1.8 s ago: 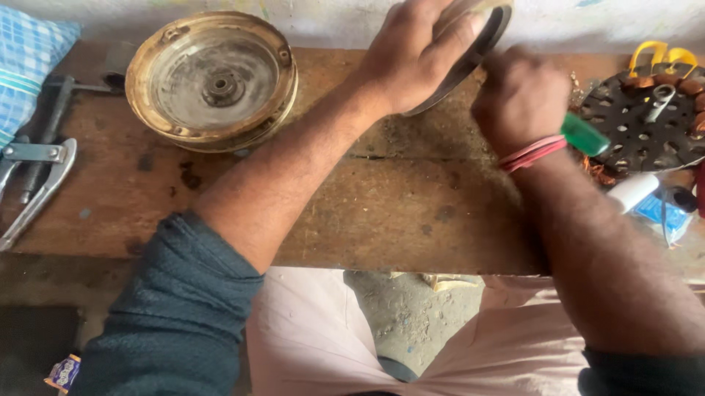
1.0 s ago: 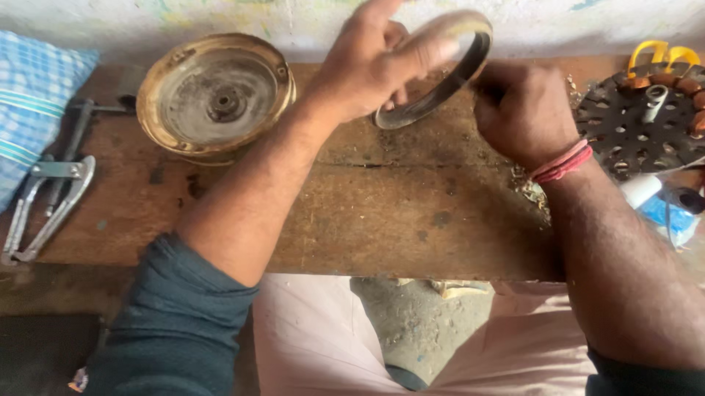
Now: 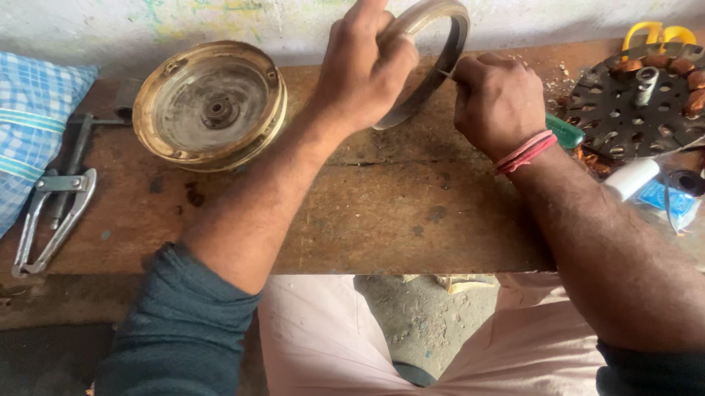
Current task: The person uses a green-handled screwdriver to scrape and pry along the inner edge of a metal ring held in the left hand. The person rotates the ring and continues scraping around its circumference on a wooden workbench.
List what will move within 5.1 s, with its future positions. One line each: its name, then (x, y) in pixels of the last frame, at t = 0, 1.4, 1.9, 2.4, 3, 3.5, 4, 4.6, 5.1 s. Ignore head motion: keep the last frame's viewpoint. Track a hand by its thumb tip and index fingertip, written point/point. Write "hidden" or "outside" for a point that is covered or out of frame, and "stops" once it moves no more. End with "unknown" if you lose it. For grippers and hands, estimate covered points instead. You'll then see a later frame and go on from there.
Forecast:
green-handled screwdriver: (518, 110) (522, 117) (497, 125) (470, 137) (495, 125) (496, 128) (480, 134) (461, 141) (520, 103)
left hand: (414, 38)/outside (439, 24)/outside (440, 24)/outside (437, 29)/outside (433, 27)/(429, 1) (434, 28)/outside (440, 28)/outside (431, 32)/(428, 5) (433, 26)/(425, 2)
right hand: (463, 73)/(456, 77) (451, 97)/(447, 97) (432, 97)/(423, 95) (430, 104)/(425, 92) (422, 101)/(417, 93) (441, 99)/(419, 91) (438, 102)/(428, 96) (420, 111)/(416, 110) (450, 92)/(437, 82)

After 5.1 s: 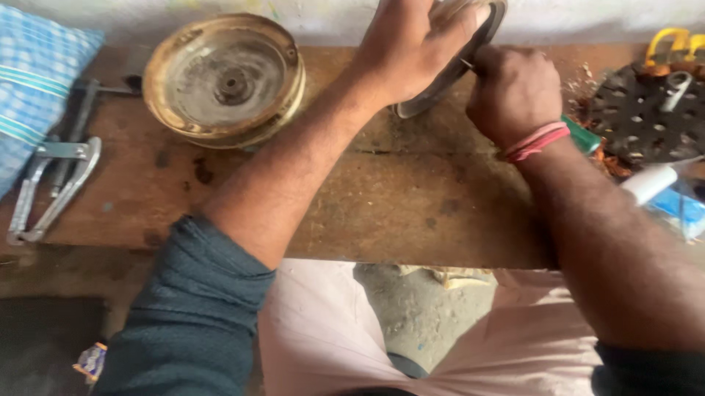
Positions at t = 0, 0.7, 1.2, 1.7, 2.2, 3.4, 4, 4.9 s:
metal ring: (452, 55) (438, 56) (421, 51) (423, 53) (429, 49) (425, 47) (437, 42) (438, 44)
green-handled screwdriver: (540, 110) (500, 172) stops
dark sandpaper strip: hidden hidden (537, 65) (529, 92) (510, 88) (436, 61) (380, 110) (466, 47)
left hand: (474, 20)/outside (456, 21)/outside (427, 10)/outside (432, 12)/outside (434, 19)/outside (418, 2)/outside outside (426, 7)/outside
right hand: (473, 92)/(460, 80) (485, 111)/(486, 110) (556, 69)/(552, 70) (549, 86)/(540, 86) (514, 83)/(515, 80) (464, 58)/(453, 52) (410, 105)/(398, 103) (472, 64)/(486, 59)

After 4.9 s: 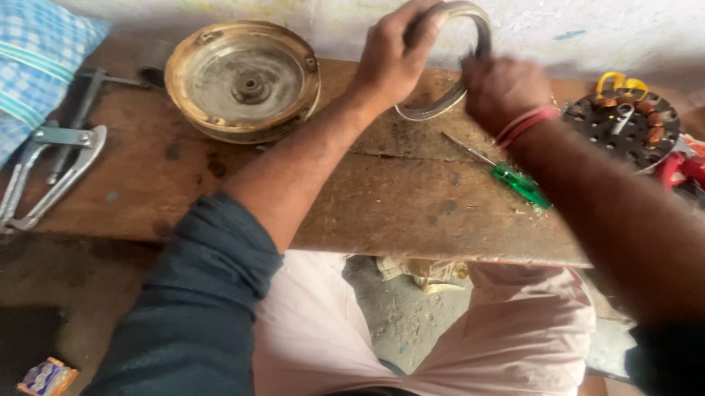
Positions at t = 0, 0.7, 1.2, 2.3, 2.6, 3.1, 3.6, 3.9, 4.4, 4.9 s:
dark sandpaper strip: (471, 64) (407, 115) (415, 111) (421, 104) (455, 90) (424, 104) (397, 108) (460, 75) (467, 66) (571, 78)
left hand: (437, 28)/(442, 16) (449, 23)/(449, 3) (440, 27)/(445, 6) (448, 29)/(451, 10) (433, 15)/(434, 1) (433, 19)/(436, 7) (431, 22)/(434, 9) (436, 22)/(439, 10) (431, 24)/(437, 12) (439, 42)/(454, 28)
right hand: (469, 80)/(479, 78) (406, 102)/(404, 121) (426, 110)/(427, 113) (431, 103)/(433, 112) (442, 100)/(440, 100) (430, 105)/(424, 108) (396, 101)/(390, 103) (453, 88)/(456, 91) (466, 69)/(472, 78) (564, 94)/(558, 87)

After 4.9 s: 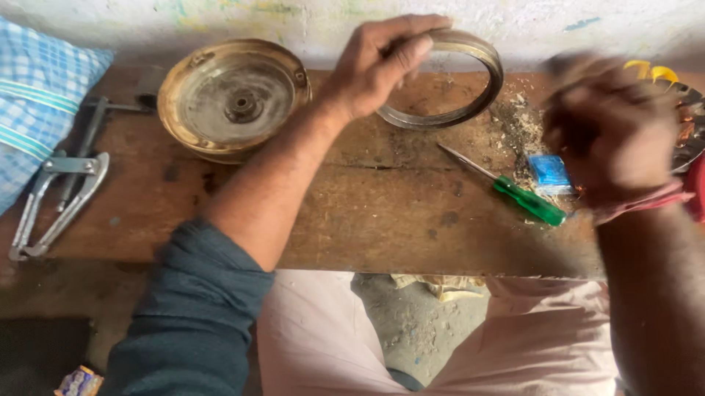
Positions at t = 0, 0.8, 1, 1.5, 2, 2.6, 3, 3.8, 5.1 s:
metal ring: (438, 78) (404, 76) (399, 80) (434, 76) (436, 82) (427, 86) (420, 81) stops
dark sandpaper strip: (564, 77) (448, 110) (463, 90) (464, 104) (443, 131) (445, 117) (443, 113) (436, 140) (443, 100)
left hand: (422, 49)/(441, 31) (403, 12)/(415, 1) (407, 23)/(393, 53) (428, 33)/(426, 66) (430, 38)/(432, 74) (397, 52)/(416, 92) (388, 40)/(407, 82) (388, 40)/(405, 81) (395, 37)/(409, 84)
right hand: (558, 95)/(550, 88) (444, 124)/(435, 120) (460, 98)/(463, 93) (460, 95)/(461, 88) (447, 104)/(448, 107) (442, 91)/(446, 91) (446, 86)/(451, 92) (441, 118)/(438, 125) (448, 94)/(458, 96)

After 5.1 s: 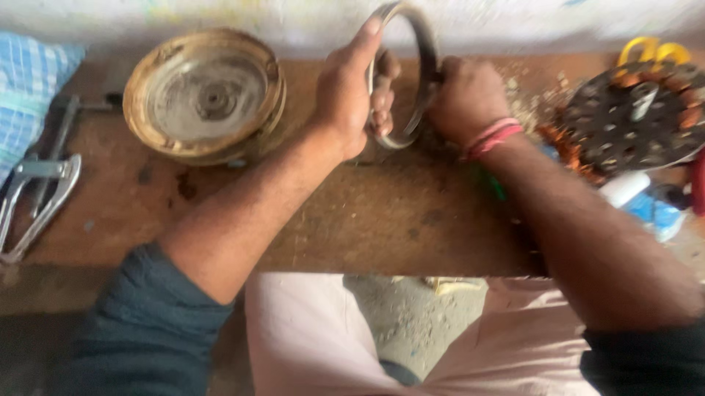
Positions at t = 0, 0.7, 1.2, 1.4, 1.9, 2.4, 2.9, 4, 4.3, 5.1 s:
metal ring: (402, 75) (399, 82) (397, 85) (402, 80) (397, 81) (388, 81) (390, 88) (391, 90) (391, 92) (400, 92)
dark sandpaper strip: (432, 93) (430, 85) (427, 85) (426, 140) (437, 77) (429, 103) (433, 126) (428, 134) (423, 134) (462, 149)
left hand: (369, 29)/(388, 79) (371, 27)/(387, 77) (370, 30)/(387, 79) (365, 33)/(385, 75) (366, 32)/(393, 70) (373, 44)/(366, 36) (375, 37)/(373, 24) (367, 42)/(371, 28) (368, 40)/(368, 28) (377, 38)/(382, 27)
right hand: (437, 87)/(448, 89) (435, 65)/(447, 72) (432, 62)/(441, 67) (434, 108)/(436, 118) (434, 67)/(441, 64) (429, 92)/(434, 90) (429, 93)/(436, 99) (428, 101)/(432, 104) (427, 103)/(420, 102) (452, 119)/(465, 114)

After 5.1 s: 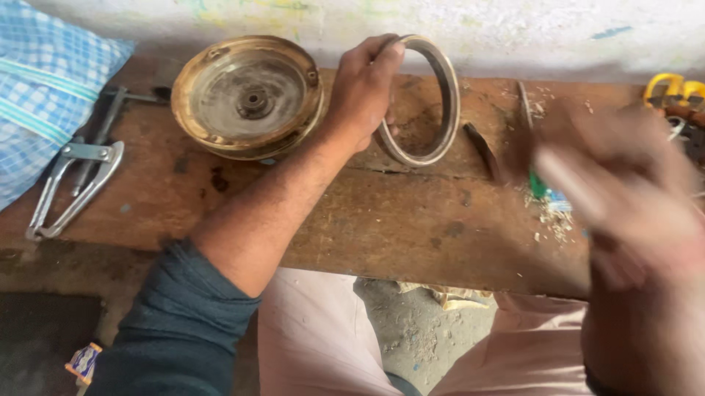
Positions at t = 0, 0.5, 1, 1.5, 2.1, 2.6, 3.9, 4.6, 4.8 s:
metal ring: (416, 100) (412, 96) (410, 94) (444, 87) (423, 97) (418, 89) (407, 87) (409, 89) (403, 90)
dark sandpaper strip: (483, 151) (483, 151) (483, 151) (483, 151) (486, 142) (446, 110) (433, 147) (442, 127) (433, 83)
left hand: (398, 49)/(402, 38) (393, 45)/(396, 34) (394, 65)/(381, 8) (438, 84)/(440, 68) (398, 53)/(403, 81) (408, 56)/(406, 83) (388, 50)/(396, 73) (389, 49)/(392, 78) (386, 44)/(391, 75)
right hand: (465, 128)/(478, 125) (440, 175)/(453, 163) (463, 74)/(484, 49) (484, 53)/(486, 50) (475, 129)/(474, 106) (447, 100)/(454, 96) (435, 115)/(441, 129) (440, 107)/(441, 116) (436, 76)/(447, 83)

